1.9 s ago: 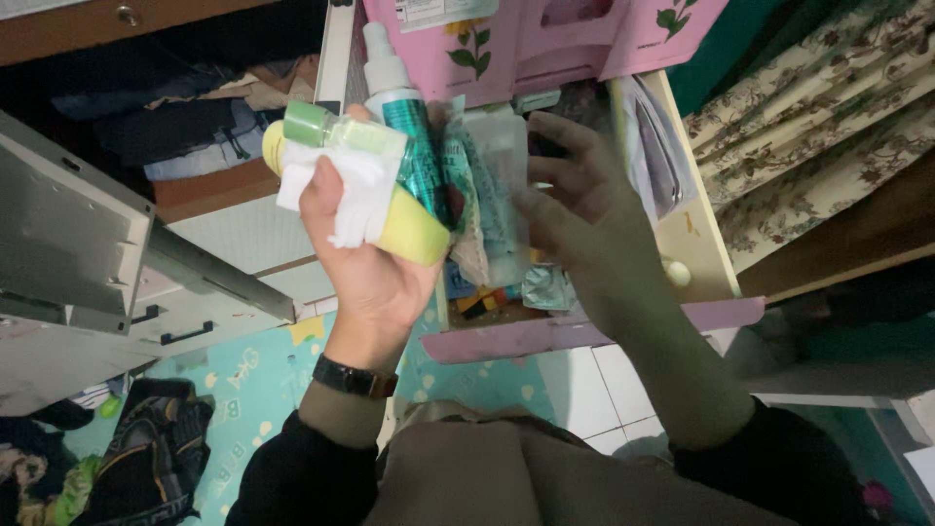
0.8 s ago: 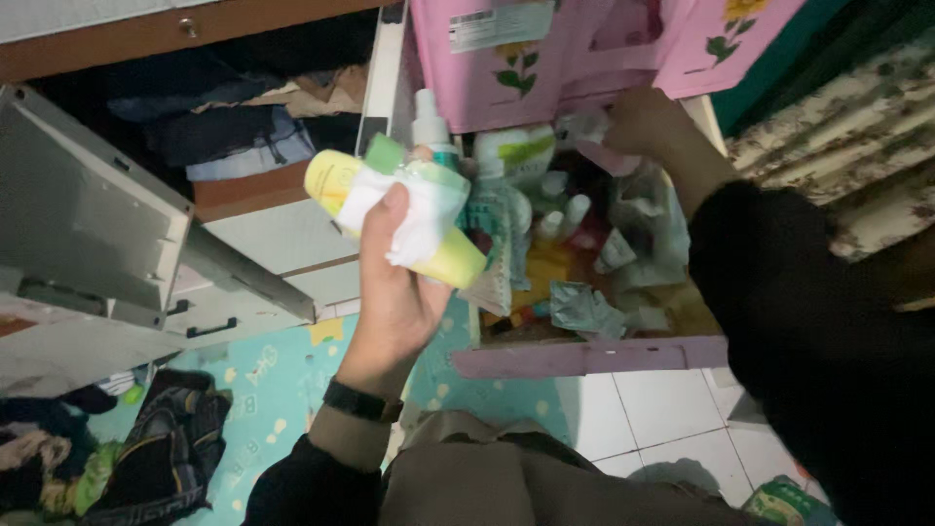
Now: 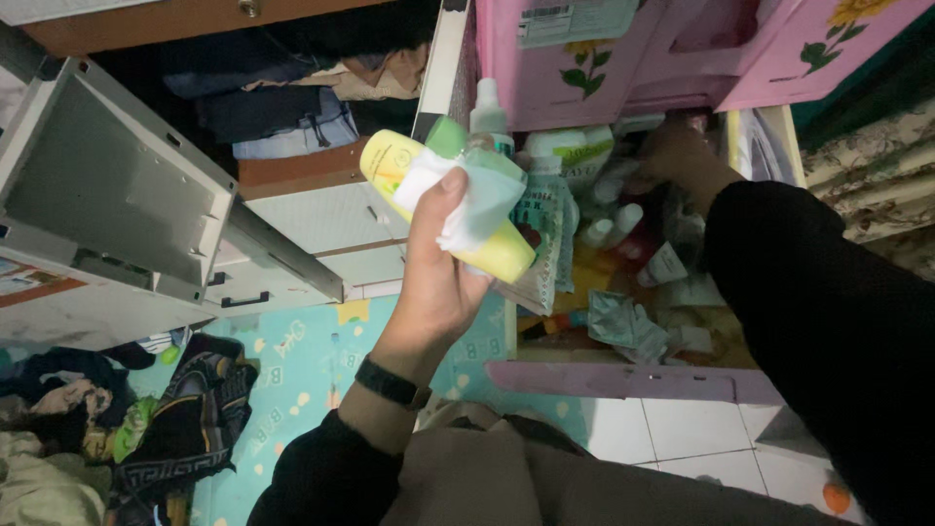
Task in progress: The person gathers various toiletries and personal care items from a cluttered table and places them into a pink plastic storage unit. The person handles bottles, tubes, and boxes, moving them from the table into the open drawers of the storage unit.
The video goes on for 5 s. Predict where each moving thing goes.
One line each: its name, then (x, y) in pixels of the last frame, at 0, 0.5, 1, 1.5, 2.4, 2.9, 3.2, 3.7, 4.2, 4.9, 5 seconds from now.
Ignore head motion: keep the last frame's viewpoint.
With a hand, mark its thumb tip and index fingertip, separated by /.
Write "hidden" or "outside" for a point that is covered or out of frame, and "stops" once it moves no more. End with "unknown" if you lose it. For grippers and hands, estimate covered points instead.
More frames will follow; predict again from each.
yellow lotion bottle bunched with a green-capped bottle and white tissue: (447, 203) (459, 206) (465, 222) (485, 272) (512, 440) (517, 436) (531, 409) (585, 357) (572, 317) (615, 355) (607, 361)
teal spray bottle with white nozzle: (491, 140) (504, 146) (503, 160) (526, 210) (575, 386) (563, 370) (572, 336) (633, 285) (607, 243) (672, 292) (664, 296)
silver-green powder sachets: (538, 234) (546, 241) (548, 249) (582, 294) (634, 463) (636, 460) (653, 411) (682, 326) (783, 247) (695, 301) (762, 261)
white powder sachet with red rose: (532, 289) (538, 297) (544, 304) hidden hidden (647, 392) (665, 358) (709, 299) (687, 288) (677, 238) hidden
left hand: (447, 176)/(493, 165) (461, 182)/(500, 168) (465, 201)/(503, 165) (486, 253)/(517, 208) (504, 425)/(548, 354) (534, 441)/(557, 351) (543, 410)/(560, 318) (601, 349)/(612, 274) (597, 307)/(599, 237) (631, 346)/(645, 282) (625, 353)/(645, 289)
right hand: (646, 151)/(654, 132) (639, 145)/(651, 125) (654, 148)/(664, 124) (655, 268)/(647, 244) (720, 393)/(720, 351) (685, 420)/(643, 387) (647, 409)/(636, 368) (700, 331)/(677, 302) (826, 235)/(781, 234) (733, 285)/(723, 258) (789, 276)/(777, 256)

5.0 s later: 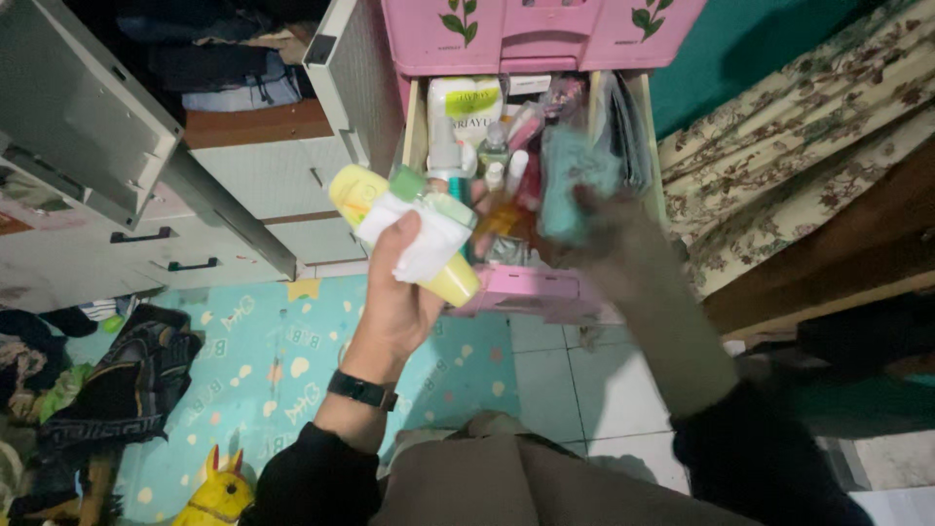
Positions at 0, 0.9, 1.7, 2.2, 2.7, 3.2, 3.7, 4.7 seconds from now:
yellow lotion bottle bunched with a green-capped bottle and white tissue: (406, 232) (298, 227) (294, 167) (408, 153) (432, 159) (398, 93) (418, 94) (444, 89)
teal spray bottle with white nozzle: (450, 178) (333, 179) (340, 132) (455, 132) (480, 132) (443, 81) (458, 90) (487, 89)
silver-green powder sachets: (576, 186) hidden (491, 229) (514, 209) (502, 208) (502, 188) (501, 169) (512, 206)
white powder sachet with red rose: hidden hidden hidden (552, 199) (530, 184) (478, 168) (467, 115) (485, 138)
left hand: (408, 215)/(447, 182) (296, 204)/(340, 171) (295, 152)/(336, 155) (410, 134)/(453, 135) (435, 138)/(477, 146) (402, 72)/(453, 95) (424, 71)/(469, 93) (451, 69)/(496, 102)
right hand: (591, 195)/(590, 184) (502, 236)/(495, 232) (500, 229)/(504, 221) (535, 209)/(531, 198) (516, 197)/(521, 177) (492, 162)/(492, 168) (518, 173)/(512, 170) (531, 185)/(526, 177)

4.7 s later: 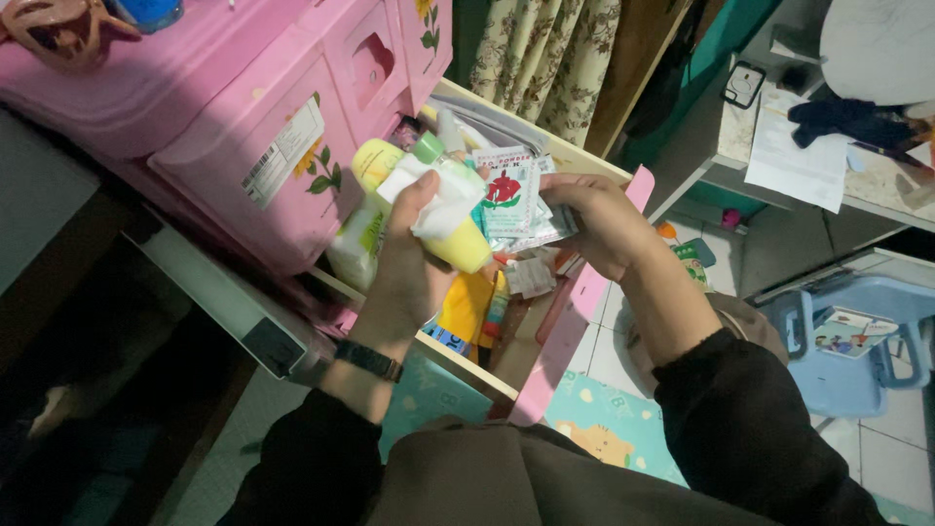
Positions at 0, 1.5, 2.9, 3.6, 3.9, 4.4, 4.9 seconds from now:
yellow lotion bottle bunched with a green-capped bottle and white tissue: (424, 202) (383, 231) (399, 231) (402, 227) (407, 224) (402, 225) (398, 227)
teal spray bottle with white nozzle: (460, 161) (411, 194) (424, 185) (424, 178) (425, 173) (418, 172) (414, 171)
silver-green powder sachets: (545, 216) (568, 199) (521, 200) (613, 168) (614, 156) (583, 199) (604, 151)
white powder sachet with red rose: (504, 191) (456, 208) (476, 241) (475, 221) (477, 220) (472, 221) (467, 223)
left hand: (424, 179)/(467, 164) (374, 210)/(410, 189) (397, 208)/(431, 197) (403, 203)/(431, 199) (412, 204)/(431, 191) (405, 205)/(421, 195) (402, 205)/(424, 194)
right hand: (541, 187)/(524, 190) (580, 204)/(578, 182) (523, 222)/(515, 190) (614, 172)/(622, 141) (620, 145)/(639, 142) (590, 191)/(603, 185) (618, 142)/(622, 141)

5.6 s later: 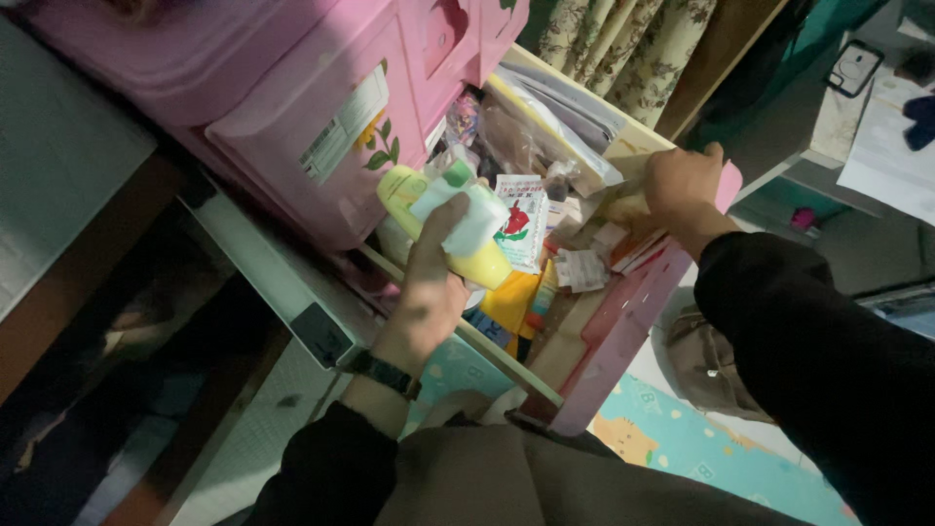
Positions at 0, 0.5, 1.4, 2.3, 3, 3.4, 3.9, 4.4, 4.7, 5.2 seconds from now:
yellow lotion bottle bunched with a green-capped bottle and white tissue: (446, 224) (450, 224) (449, 219) (482, 225) (465, 237) (461, 246) (456, 240) (467, 230) (491, 232) (477, 258)
teal spray bottle with white nozzle: (465, 165) (474, 165) (471, 160) (511, 172) (497, 185) (491, 195) (483, 187) (501, 181) (534, 192) (571, 258)
white powder sachet with red rose: (519, 222) (522, 221) (524, 217) (563, 228) (673, 170) (633, 164) (598, 180) hidden hidden hidden
left hand: (450, 203)/(474, 190) (455, 199)/(479, 187) (453, 196)/(481, 182) (483, 208)/(508, 197) (468, 212)/(504, 203) (462, 218)/(497, 213) (457, 217)/(492, 202) (472, 202)/(509, 197) (493, 206)/(535, 200) (493, 242)/(507, 224)
right hand: (660, 185)/(664, 187) (644, 196)/(657, 194) (630, 200)/(623, 177) (608, 171)/(583, 189) (682, 158)/(690, 148) (648, 153)/(651, 147) (610, 187)/(609, 176) (656, 144)/(659, 133) (596, 204)/(575, 205) (584, 252)/(580, 240)

